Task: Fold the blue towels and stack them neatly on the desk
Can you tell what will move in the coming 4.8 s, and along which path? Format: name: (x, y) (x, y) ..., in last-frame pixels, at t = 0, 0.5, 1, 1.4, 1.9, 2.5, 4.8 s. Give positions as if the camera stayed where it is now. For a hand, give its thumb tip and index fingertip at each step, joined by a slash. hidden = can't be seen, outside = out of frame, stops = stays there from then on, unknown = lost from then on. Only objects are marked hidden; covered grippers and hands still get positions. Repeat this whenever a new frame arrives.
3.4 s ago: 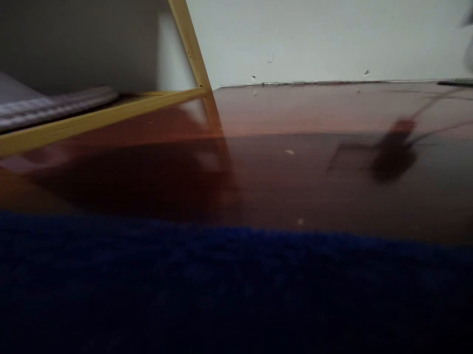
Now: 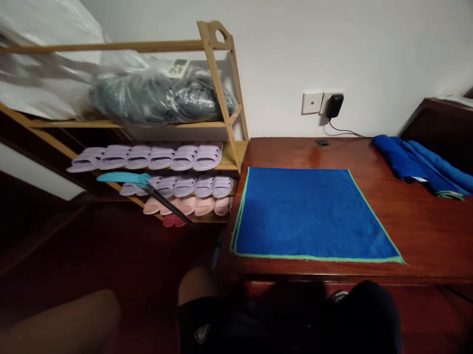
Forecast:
blue towel with green trim: (307, 209) (307, 209) (307, 209) (299, 207) (301, 201) (294, 180) (286, 156)

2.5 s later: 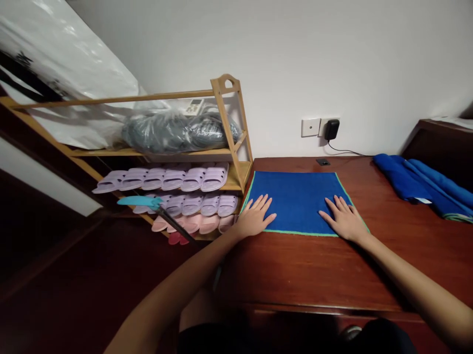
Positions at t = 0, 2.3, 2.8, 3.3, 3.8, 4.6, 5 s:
blue towel with green trim: (297, 201) (289, 177) stops
blue towel with white tag: (401, 179) (401, 179) (401, 179) (387, 197) (341, 272) (321, 273) (324, 256)

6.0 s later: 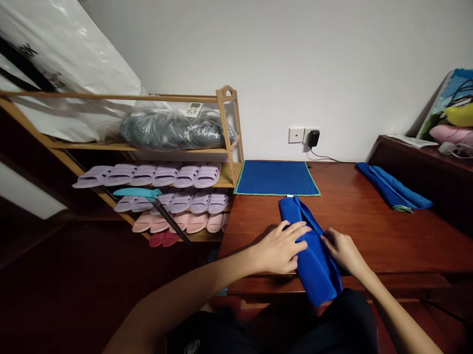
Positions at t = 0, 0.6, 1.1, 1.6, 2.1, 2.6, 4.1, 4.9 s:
blue towel with white tag: (310, 248) (306, 248) (303, 246) (303, 245) (310, 248) (305, 245) (325, 232) (331, 230)
left hand: (300, 259)/(307, 250) (290, 242)/(285, 237) (263, 253)/(275, 236) (262, 235)/(263, 232) (267, 280)/(282, 246) (276, 235)/(274, 213) (282, 187)/(283, 186) (314, 271)/(319, 241)
right hand: (321, 235)/(324, 240) (336, 242)/(342, 249) (344, 243)/(349, 248) (349, 242)/(354, 248) (362, 246)/(368, 251) (332, 242)/(330, 222) (355, 197)/(357, 197) (365, 212)/(373, 215)

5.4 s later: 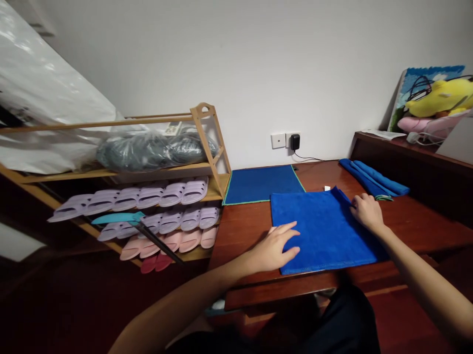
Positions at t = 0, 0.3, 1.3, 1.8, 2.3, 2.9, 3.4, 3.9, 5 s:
blue towel with white tag: (321, 229) (320, 232) (283, 245) (300, 246) (298, 244) (298, 239) (300, 234) stops
left hand: (300, 253)/(302, 237) (305, 217)/(305, 214) unknown
right hand: (352, 207)/(352, 206) (324, 212)/(326, 210) (364, 229)/(359, 215) (374, 209)/(375, 208) (365, 197)/(367, 199) (364, 189)/(368, 192) (338, 197)/(340, 191) (339, 198)/(341, 191) (374, 231)/(372, 216)

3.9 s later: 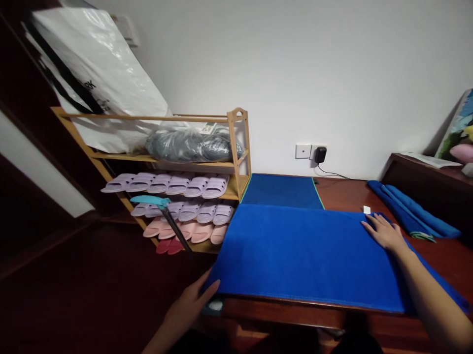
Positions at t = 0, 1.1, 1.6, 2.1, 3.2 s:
left hand: (217, 281)/(219, 264) (183, 271)/(200, 258) unknown
right hand: (364, 223)/(367, 215) (407, 273)/(405, 253) (406, 272)/(404, 255) (433, 292)/(426, 270) (337, 327)/(334, 295)

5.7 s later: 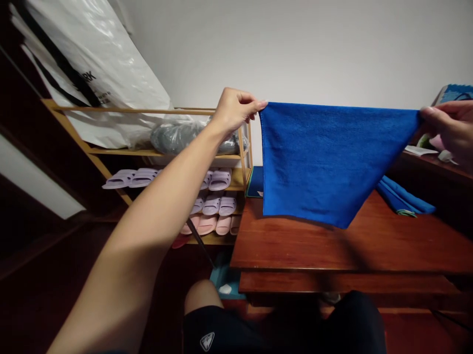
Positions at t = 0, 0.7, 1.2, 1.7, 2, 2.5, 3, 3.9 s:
blue towel with white tag: (325, 160) (315, 178) (304, 229) (297, 231) (293, 227) (293, 223) (294, 225) (294, 231)
left hand: (267, 103)/(261, 110) (223, 89)/(224, 114) (258, 172)/(251, 184) (264, 173)/(253, 182) (263, 175)/(256, 183) (274, 221)/(276, 213) (256, 258)/(262, 259) (263, 191)/(262, 184)

